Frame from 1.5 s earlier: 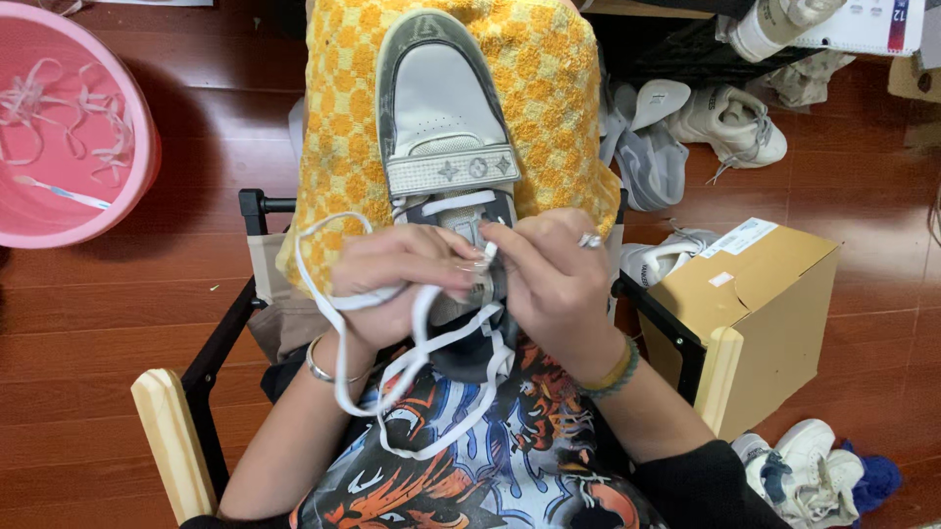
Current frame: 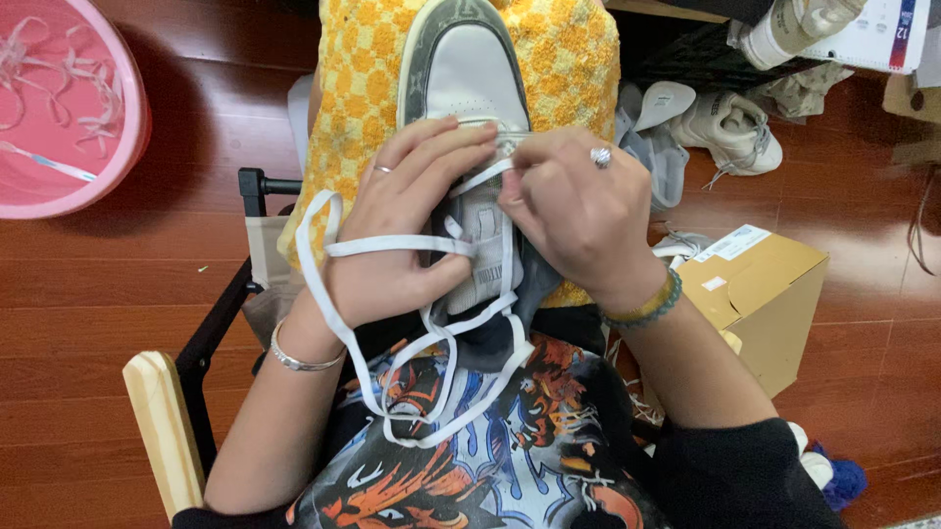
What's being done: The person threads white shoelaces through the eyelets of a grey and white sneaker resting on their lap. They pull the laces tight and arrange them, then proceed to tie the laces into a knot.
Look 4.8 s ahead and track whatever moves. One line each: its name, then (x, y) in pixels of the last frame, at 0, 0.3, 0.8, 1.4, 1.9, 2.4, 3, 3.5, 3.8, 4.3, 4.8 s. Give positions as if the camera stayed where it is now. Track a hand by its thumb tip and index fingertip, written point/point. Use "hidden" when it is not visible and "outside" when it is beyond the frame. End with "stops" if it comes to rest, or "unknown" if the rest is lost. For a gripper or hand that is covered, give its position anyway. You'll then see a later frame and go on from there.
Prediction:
white shoelace: (419, 316) (418, 317) (438, 244) (435, 281) (429, 268) (396, 240) (394, 281) (462, 321) (412, 311) (421, 307) (438, 317)
left hand: (460, 251)/(486, 150) (450, 215)/(492, 154) (429, 192)/(479, 152) (517, 239)/(522, 212) (490, 145)/(501, 148) (495, 208)/(494, 134) (465, 175)/(469, 178) (510, 213)/(509, 151) (451, 180)/(463, 150) (451, 162)/(480, 158) (474, 240)/(489, 115)
right hand: (505, 167)/(536, 181) (499, 194)/(524, 204) (622, 80)/outside (468, 210)/(532, 154) (502, 204)/(528, 154) (532, 175)/(519, 163) (499, 204)/(505, 174) (580, 332)/(616, 300) (487, 386)/(455, 366) (452, 191)/(455, 151) (465, 175)/(455, 163)

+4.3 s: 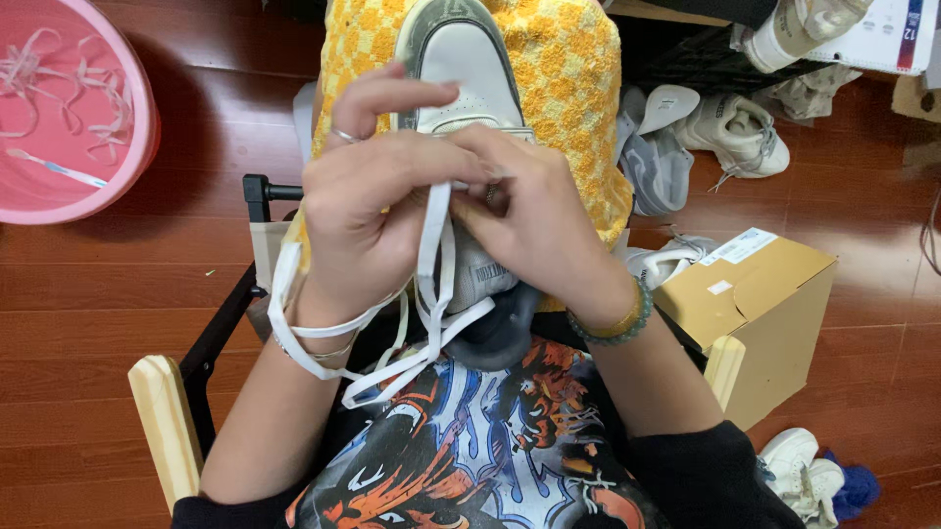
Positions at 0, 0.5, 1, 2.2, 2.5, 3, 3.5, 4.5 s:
white shoelace: (419, 309) (436, 319) (445, 293) (408, 307) (388, 298) (391, 295) (461, 289) (472, 304)
left hand: (448, 167)/(476, 162) (472, 244)/(486, 121) (456, 222)/(464, 124) (408, 232)/(401, 144) (417, 235)/(397, 141) (412, 243)/(395, 143) (417, 238)/(406, 145) (437, 254)/(480, 184)
right hand: (450, 195)/(453, 156) (463, 180)/(453, 168) (466, 126)/(453, 116) (476, 242)/(444, 210) (472, 253)/(457, 221) (474, 286)/(482, 254) (589, 430)/(608, 402) (486, 241)/(493, 243)

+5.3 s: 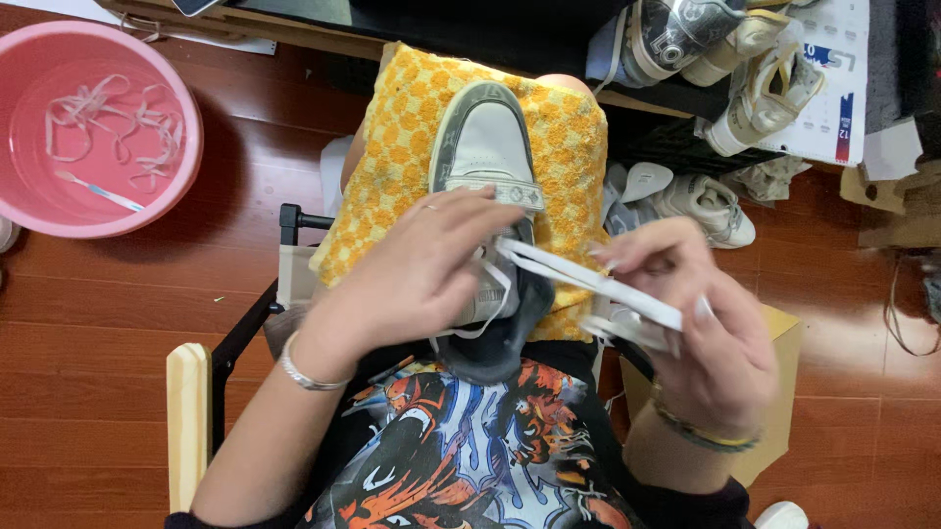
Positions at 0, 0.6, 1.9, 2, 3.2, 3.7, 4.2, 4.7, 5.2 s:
grey and white sneaker: (488, 223) (486, 225) (489, 228) (490, 230) (491, 238) (500, 240) (502, 246) (503, 238) (499, 238)
white shoelace: (588, 282) (575, 255) (647, 275) (655, 244) (467, 206) (479, 211) (498, 214) (729, 185) (556, 204)
left hand: (472, 269)/(506, 214) (474, 238)/(500, 208) (463, 248)/(488, 230) (461, 246)/(489, 229) (474, 237)/(472, 224) (472, 266)/(451, 161) (471, 270)/(460, 176) (450, 263)/(468, 174) (474, 240)/(500, 213)
right hand: (702, 324)/(666, 349) (605, 259)/(586, 191) (744, 258)/(729, 259) (656, 232)/(651, 215) (457, 247)/(493, 166) (491, 231)/(473, 221) (529, 233)/(512, 230) (689, 195)/(695, 181) (587, 214)/(569, 185)

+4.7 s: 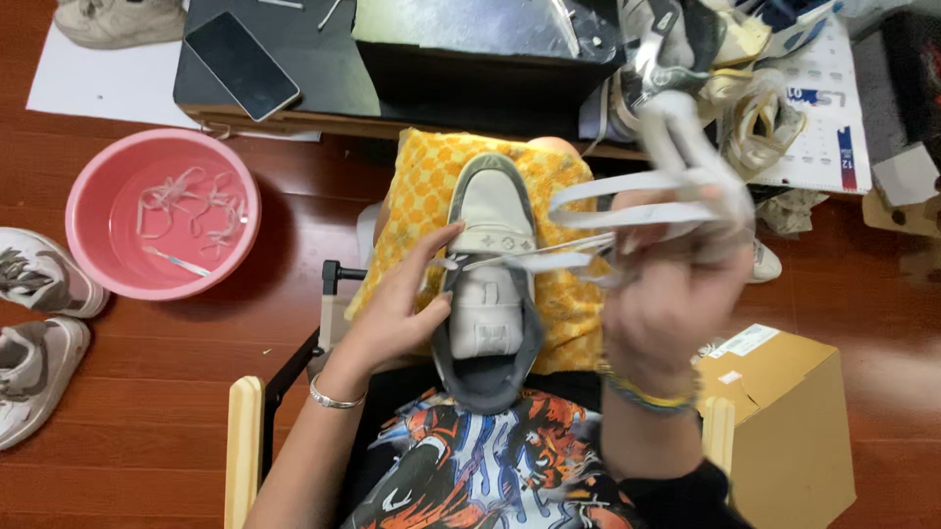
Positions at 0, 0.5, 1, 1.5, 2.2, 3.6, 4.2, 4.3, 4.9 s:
grey and white sneaker: (488, 276) (484, 276) (480, 277) (484, 273) (487, 267) (491, 269) (475, 257) stops
white shoelace: (647, 213) (520, 242) (450, 239) (491, 289) (640, 256) (563, 279) (468, 243) (464, 252) (501, 240)
left hand: (445, 301)/(454, 226) (464, 280)/(483, 255) (433, 267)/(454, 256) (483, 278)/(479, 207) (487, 263)/(495, 233) (359, 229)/(370, 268) (410, 265)/(428, 225) (442, 284)/(453, 237) (445, 272)/(446, 232)
right hand: (622, 225)/(617, 212) (544, 248)/(530, 226) (458, 281)/(458, 250) (488, 302)/(497, 273) (630, 273)/(627, 271) (536, 317)/(545, 287) (477, 270)/(473, 225) (481, 270)/(477, 245) (500, 265)/(509, 228)

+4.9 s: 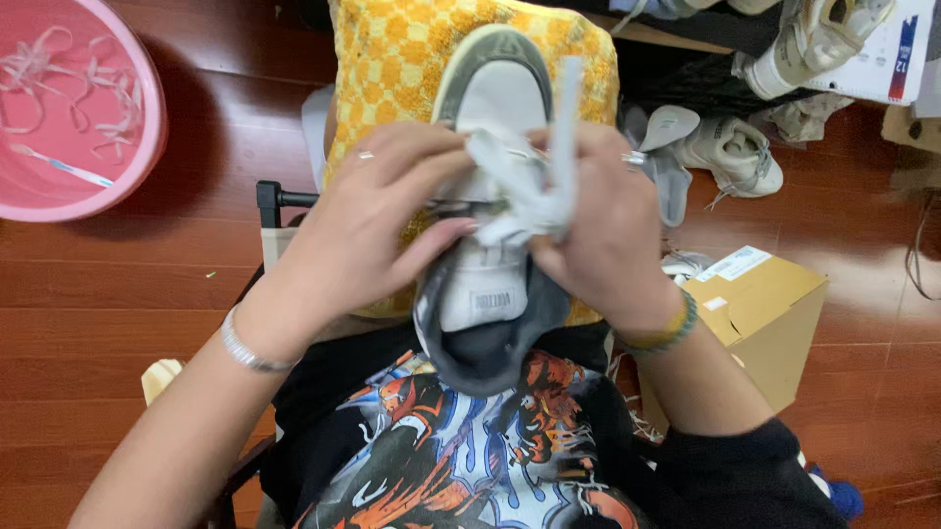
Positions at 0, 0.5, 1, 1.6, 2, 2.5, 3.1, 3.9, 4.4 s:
grey and white sneaker: (488, 209) (498, 216) (494, 217) (502, 216) (493, 210) (512, 241) (512, 241) (512, 241) (505, 235)
white shoelace: (529, 176) (670, 141) (815, 121) (733, 121) (780, 121) (528, 61) (511, 87) (551, 89) (533, 63)
left hand: (449, 220)/(455, 164) (461, 211)/(466, 160) (465, 213)/(471, 163) (466, 219)/(514, 182) (526, 231)/(581, 182) (484, 110)/(470, 50) (443, 31)/(442, 22) (415, 64)/(409, 57) (428, 10)/outside
right hand: (523, 209)/(546, 161) (598, 173)/(641, 139) (650, 143)/(712, 121) (649, 130)/(713, 113) (784, 139)/(734, 92) (551, 79)/(512, 67) (611, 90)/(568, 82) (705, 110)/(728, 17) (492, 158)/(519, 118)

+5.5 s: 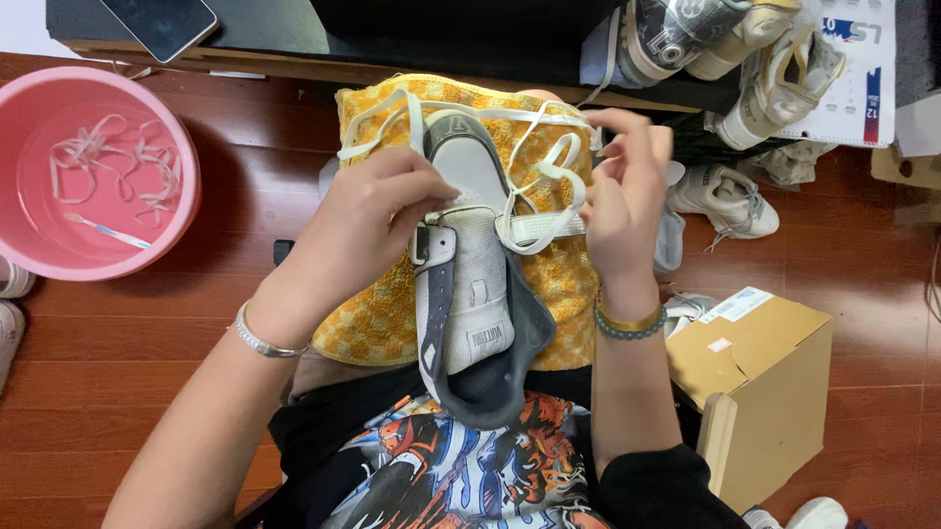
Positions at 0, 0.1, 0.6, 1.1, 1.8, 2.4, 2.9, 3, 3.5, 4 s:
grey and white sneaker: (473, 262) (470, 259) (454, 235) (450, 231) (450, 230) (454, 232) (450, 233) stops
white shoelace: (529, 140) (531, 136) (502, 126) (502, 126) (502, 126) (502, 126) (502, 126) (502, 126) (504, 131) (489, 165)
left hand: (430, 201)/(449, 192) (412, 213)/(445, 201) (401, 254)/(413, 236) (414, 256)/(415, 233) (408, 251)/(435, 217) (410, 242)/(436, 206) (442, 313)/(449, 230) (442, 313)/(450, 231) (424, 296)/(423, 232) (429, 311)/(443, 263)
right hand: (604, 177)/(589, 132) (603, 167)/(592, 124) (483, 237)/(494, 202) (463, 249)/(463, 224) (458, 250)/(459, 228) (453, 256)/(454, 232) (447, 254)/(453, 235) (448, 254)/(453, 236) (450, 246)/(462, 239) (496, 335)/(495, 317)

